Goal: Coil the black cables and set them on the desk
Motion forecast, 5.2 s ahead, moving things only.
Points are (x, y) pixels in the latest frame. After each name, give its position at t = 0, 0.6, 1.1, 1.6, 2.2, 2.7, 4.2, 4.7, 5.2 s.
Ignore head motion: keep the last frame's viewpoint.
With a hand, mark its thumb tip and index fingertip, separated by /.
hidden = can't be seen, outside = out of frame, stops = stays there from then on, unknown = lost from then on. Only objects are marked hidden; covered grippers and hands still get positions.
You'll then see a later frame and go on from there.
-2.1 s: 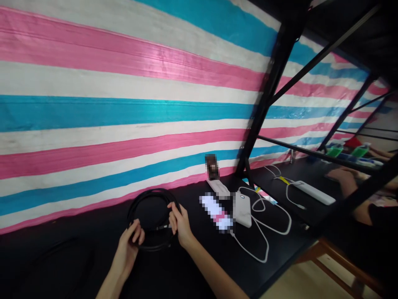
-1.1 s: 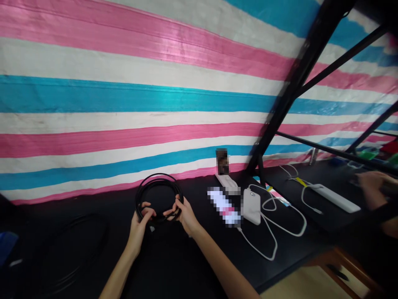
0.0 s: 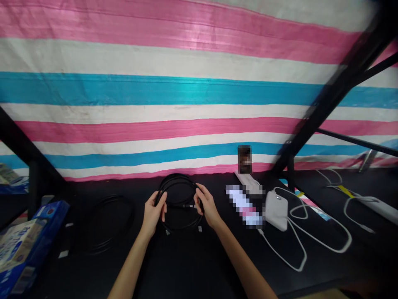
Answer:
black cable with silver plugs: (180, 204) (180, 211) (179, 213) (181, 215) (175, 200) (181, 205) outside outside hidden
left hand: (167, 193)/(166, 199) (169, 195)/(169, 188) (169, 196)/(170, 191) (163, 191)/(174, 200) (149, 188)/(160, 191) (155, 194)/(157, 203) (73, 294)/(88, 297) outside outside
right hand: (197, 189)/(194, 185) (194, 191)/(189, 185) (192, 195)/(189, 186) (193, 193)/(190, 187) (191, 194)/(188, 195) (200, 188)/(198, 195) (184, 239)/(167, 259) outside unknown

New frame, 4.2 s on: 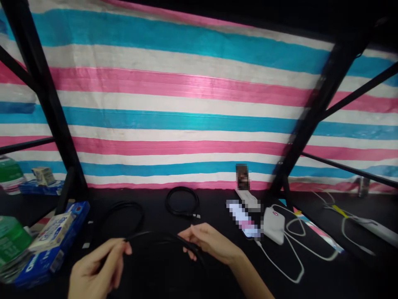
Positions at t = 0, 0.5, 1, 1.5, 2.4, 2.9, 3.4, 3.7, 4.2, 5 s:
black cable with silver plugs: (163, 262) outside outside outside (166, 277) (179, 247) outside outside (187, 284) (207, 288)
left hand: (123, 243)/(125, 255) (165, 296)/(167, 274) (142, 289)/(150, 289) (138, 275)/(139, 286) unknown
right hand: (191, 223)/(177, 240) (194, 278)/(179, 262) outside (179, 289)/(169, 290) (268, 208)/(259, 209) (330, 229)/(315, 222) (245, 275)/(218, 254) (233, 248)/(191, 252) (215, 270)/(208, 252) unknown

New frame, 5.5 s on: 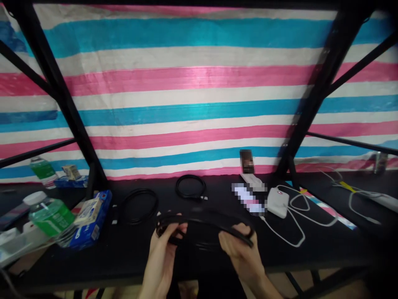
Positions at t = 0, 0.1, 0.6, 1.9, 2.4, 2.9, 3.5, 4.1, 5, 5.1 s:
black cable with silver plugs: (204, 229) (198, 224) (187, 249) (195, 245) (198, 251) (200, 257) (195, 226) (189, 188) stops
left hand: (179, 221)/(170, 213) (167, 221)/(155, 214) (169, 241)/(140, 207) unknown
right hand: (225, 228)/(231, 244) (218, 222)/(223, 225) (201, 246)/(194, 228) (232, 236)/(221, 234) unknown

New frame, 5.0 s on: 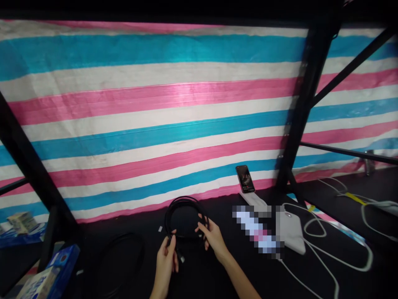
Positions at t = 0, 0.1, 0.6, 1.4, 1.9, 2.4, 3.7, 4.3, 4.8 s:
black cable with silver plugs: (115, 264) (115, 264) (115, 264) (115, 264) (119, 260) (125, 282) outside outside outside
left hand: (176, 237)/(174, 234) (176, 237)/(175, 233) (176, 230)/(179, 233) (150, 244)/(148, 236) (143, 256)/(140, 249) (156, 262)/(151, 263) (168, 297)/outside outside outside
right hand: (199, 222)/(198, 215) (198, 223)/(199, 215) (199, 219)/(197, 214) (211, 221)/(211, 213) (213, 225)/(216, 214) (214, 232)/(214, 223) (214, 265)/(208, 263) (194, 285)/(192, 277) (204, 268)/(198, 255)

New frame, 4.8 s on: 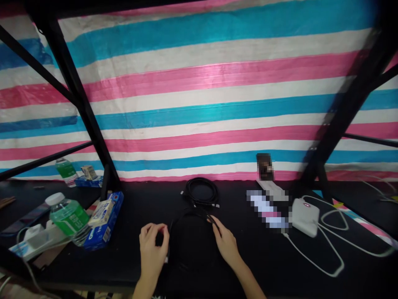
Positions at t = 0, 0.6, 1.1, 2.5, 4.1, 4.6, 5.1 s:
black cable with silver plugs: (193, 241) (198, 243) (198, 242) (187, 236) (187, 235) (186, 232) (192, 232)
left hand: (165, 230)/(166, 229) (177, 230)/(175, 228) (177, 230)/(175, 228) (159, 226)/(154, 219) (165, 228)/(161, 222) (165, 229)/(160, 225) (177, 231)/(173, 225)
right hand: (215, 225)/(210, 216) (214, 225)/(209, 222) (214, 225)/(209, 222) (213, 231)/(208, 225) (216, 230)/(211, 229) (214, 229)/(210, 230) (212, 228)/(211, 221)

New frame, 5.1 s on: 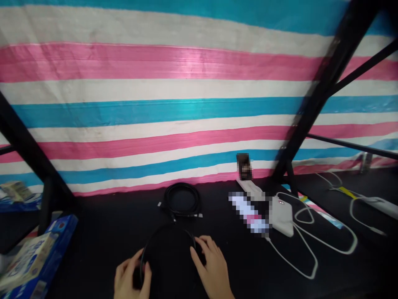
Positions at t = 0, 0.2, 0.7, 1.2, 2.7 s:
black cable with silver plugs: (169, 260) (171, 264) (173, 265) (167, 269) (177, 271)
left hand: (150, 262)/(145, 252) (145, 259)/(143, 251) (153, 258)/(146, 245) (141, 261)/(141, 251) (149, 259)/(148, 248)
right hand: (194, 249)/(192, 238) (192, 256)/(190, 237) (198, 249)/(196, 232) (192, 263)/(188, 253) (204, 253)/(196, 237)

